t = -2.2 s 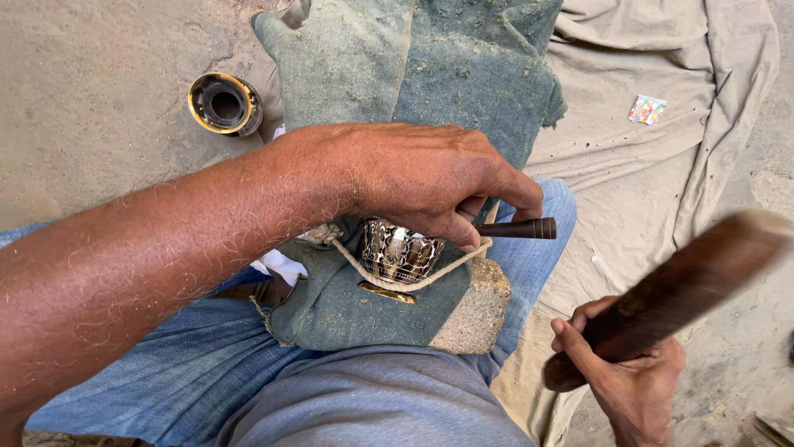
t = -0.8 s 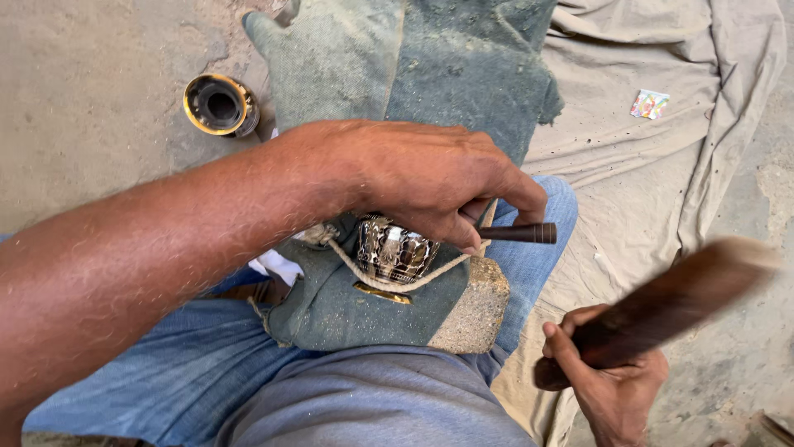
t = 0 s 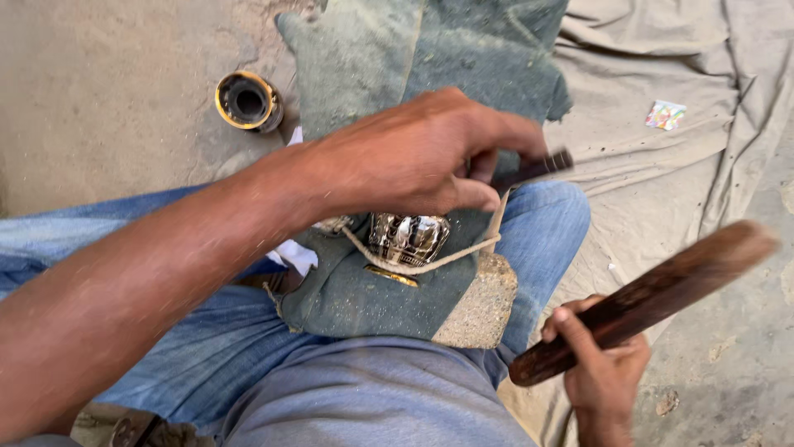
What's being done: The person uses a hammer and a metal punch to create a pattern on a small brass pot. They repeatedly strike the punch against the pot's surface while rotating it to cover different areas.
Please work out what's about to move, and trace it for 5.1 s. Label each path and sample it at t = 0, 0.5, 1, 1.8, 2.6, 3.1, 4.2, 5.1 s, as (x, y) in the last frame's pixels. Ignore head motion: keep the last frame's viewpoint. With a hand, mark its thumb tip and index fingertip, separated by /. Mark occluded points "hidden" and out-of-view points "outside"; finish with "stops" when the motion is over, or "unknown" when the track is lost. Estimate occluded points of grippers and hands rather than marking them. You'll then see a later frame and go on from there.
dark wooden mallet stick: (645, 302) (662, 160) (692, 134) (733, 219) (673, 285) (668, 320) (642, 323) (639, 322)
dark engraving punch: (527, 171) (478, 159) (477, 160) (468, 154) (466, 239) (469, 257) (477, 262) (478, 253)
small engraved black and brass pot: (408, 233) (420, 237) (420, 238) (420, 240) (397, 272) (387, 271) (389, 274) (390, 268)
left hand: (496, 207)/(541, 159) (469, 199)/(484, 144) (465, 201)/(477, 152) (456, 198)/(456, 159) (443, 271)/(484, 224) (436, 286)/(490, 240) (444, 292)/(494, 247) (437, 281)/(490, 238)
right hand: (556, 312)/(568, 304) (645, 239)/(678, 197) (653, 238)/(659, 186) (680, 198)/(684, 172) (568, 337)/(605, 311) (555, 353)/(581, 343) (559, 366)/(584, 352) (555, 358)/(584, 353)

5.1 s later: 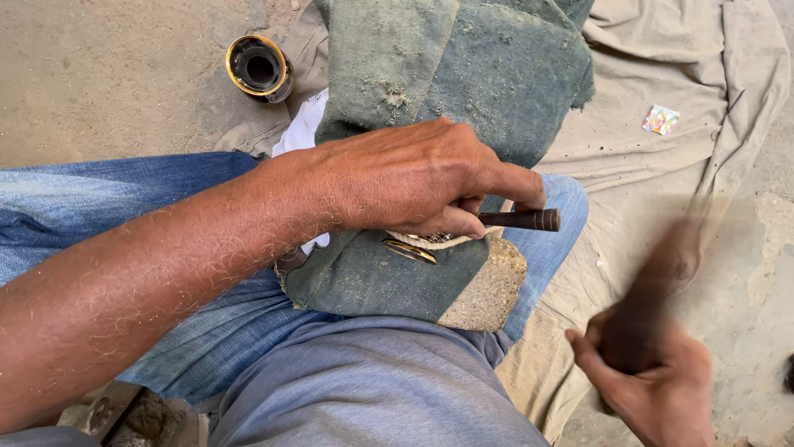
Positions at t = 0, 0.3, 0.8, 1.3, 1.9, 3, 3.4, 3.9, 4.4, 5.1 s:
dark wooden mallet stick: (649, 302) (638, 293) (644, 299) (690, 302) (670, 226) (619, 236) (613, 242) (648, 244) (612, 252) (659, 285)
dark engraving punch: (514, 220) (511, 221) (510, 225) (511, 193) (520, 210) (518, 214) (517, 215) (516, 218) (514, 222) (511, 233)
small engraved black and brass pot: (422, 232) (421, 230) (418, 230) (435, 239) (452, 229) (446, 223) stops
left hand: (469, 247)/(526, 205) (480, 248)/(533, 205) (474, 250)/(532, 213) (486, 228)/(507, 185) (494, 241)/(519, 195) (492, 239)/(533, 198) (488, 239)/(530, 199) (481, 239)/(530, 200) (480, 237)/(534, 204) (482, 249)/(527, 216)
right hand: (564, 335)/(593, 331) (570, 324)/(596, 317) (567, 333)/(593, 323) (619, 325)/(661, 294) (597, 279)/(612, 257) (588, 280)/(607, 253) (583, 285)/(604, 262) (580, 283)/(594, 263) (583, 282)/(606, 264) (577, 299)/(598, 286)

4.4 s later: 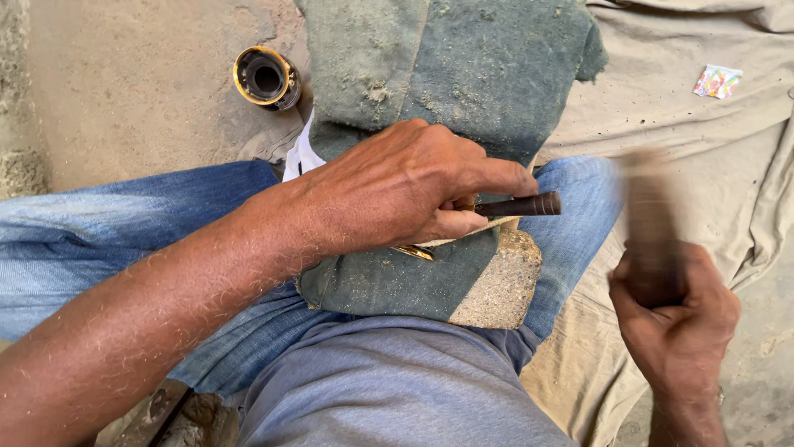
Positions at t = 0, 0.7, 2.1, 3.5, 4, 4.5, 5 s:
dark wooden mallet stick: (653, 233) (716, 271) (618, 217) (774, 247) (685, 276) (793, 280) (731, 285)
dark engraving punch: (515, 206) (511, 218) (438, 119) (495, 133) (496, 138) (491, 137) (489, 137)
small engraved black and brass pot: (427, 211) (430, 213) (425, 203) (397, 175) (396, 173) (394, 168) (393, 166)
left hand: (478, 225)/(537, 183) (479, 238)/(528, 197) (434, 172)/(440, 125) (452, 176)/(519, 119) (446, 172)/(517, 124) (441, 170)/(527, 127) (446, 172)/(529, 124)
right hand: (618, 271)/(644, 249) (613, 290)/(637, 275) (538, 280)/(572, 229) (643, 311)/(692, 301) (622, 346)/(661, 327) (644, 311)/(684, 305) (615, 334)/(660, 318)

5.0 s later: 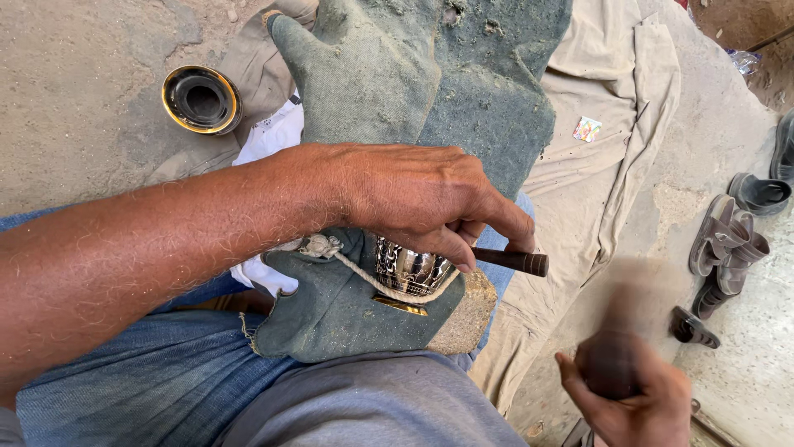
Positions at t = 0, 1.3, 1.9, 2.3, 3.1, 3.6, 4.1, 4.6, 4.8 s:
dark wooden mallet stick: (623, 333) (569, 337) (649, 382) (629, 308) (598, 196) (664, 228) (666, 269) (645, 214) (664, 288)
dark engraving punch: (505, 258) (513, 269) (507, 276) (501, 211) (491, 198) (475, 185) (490, 201) (495, 216) (462, 179)
small engraved black and brass pot: (412, 263) (415, 263) (417, 264) (424, 268) stops
left hand: (472, 283)/(533, 251) (471, 288)/(530, 265) (462, 282)/(519, 270) (478, 243)/(506, 197) (472, 234)/(490, 188) (469, 224)/(470, 188) (476, 239)/(498, 190) (472, 251)/(507, 204) (458, 228)/(457, 193)
right hand: (553, 367)/(582, 355) (521, 371)/(541, 363) (541, 358)/(561, 355) (549, 340)/(568, 316) (604, 247)/(621, 207) (617, 219)/(636, 191) (662, 224)/(669, 223) (611, 273)/(639, 238) (646, 250)/(655, 255)

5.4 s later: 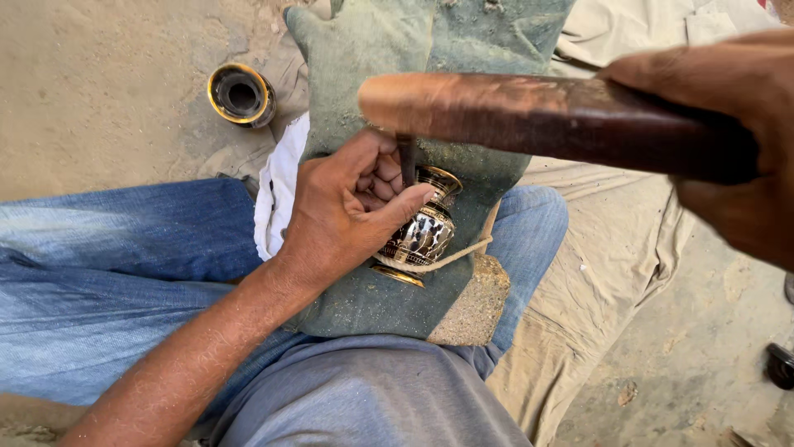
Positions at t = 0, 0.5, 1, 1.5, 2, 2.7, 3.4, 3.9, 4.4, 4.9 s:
dark wooden mallet stick: (558, 122) (697, 201) (617, 215) (625, 217) (666, 242) (674, 238) (612, 211) (667, 202) (717, 156) (650, 148)
dark engraving punch: (407, 161) (508, 195) (515, 210) (515, 204) (514, 206) (482, 169) (499, 187) (494, 182) (445, 177) (420, 170)
small engraved black and brass pot: (418, 230) (427, 245) (433, 246) (434, 247) (431, 246) (419, 241) (422, 245) (420, 245) (401, 240) (395, 228)
left hand: (429, 192)/(406, 169) (486, 231)/(514, 183) (485, 241)/(518, 201) (492, 236)/(522, 191) (490, 231)/(523, 190) (462, 213)/(473, 168) (471, 222)/(498, 176) (468, 217)/(502, 166) (431, 214)/(450, 162) (435, 199)/(439, 143)
right hand: (643, 152)/(651, 123) (610, 268)/(642, 241) (588, 289)/(607, 237) (602, 286)/(630, 233) (596, 283)/(634, 234) (589, 296)/(636, 237) (622, 277)/(644, 211) (626, 260)/(671, 201) (649, 262)/(703, 200) (656, 274)/(708, 200)

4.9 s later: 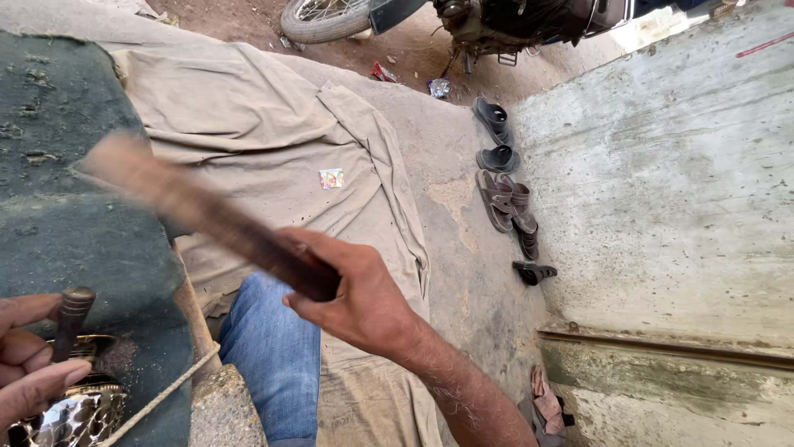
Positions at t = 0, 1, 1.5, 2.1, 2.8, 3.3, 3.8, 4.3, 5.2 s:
dark wooden mallet stick: (217, 217) (262, 250) (323, 314) (322, 398) (301, 395) (327, 381) (308, 369) (329, 342) (336, 322)
dark engraving punch: (69, 327) (41, 331) (65, 371) (144, 406) (142, 405) (144, 396) (141, 389) (137, 380) (123, 373)
small engraved black and brass pot: (68, 410) (8, 424) outside outside outside outside outside outside outside
left hand: (112, 345)/(86, 286) (56, 370)/(28, 304) (70, 425)/(60, 366) outside/(153, 390) outside/(148, 396) outside/(158, 382) (98, 437)/(143, 382) (103, 428)/(134, 378) (93, 424)/(138, 357)
right hand: (296, 302)/(288, 232) (302, 308)/(301, 267) (289, 365)/(301, 343) outside/(288, 438) outside/(284, 439) (278, 429)/(293, 417) (285, 412)/(300, 400) (301, 387)/(311, 373) (295, 384)/(309, 367)

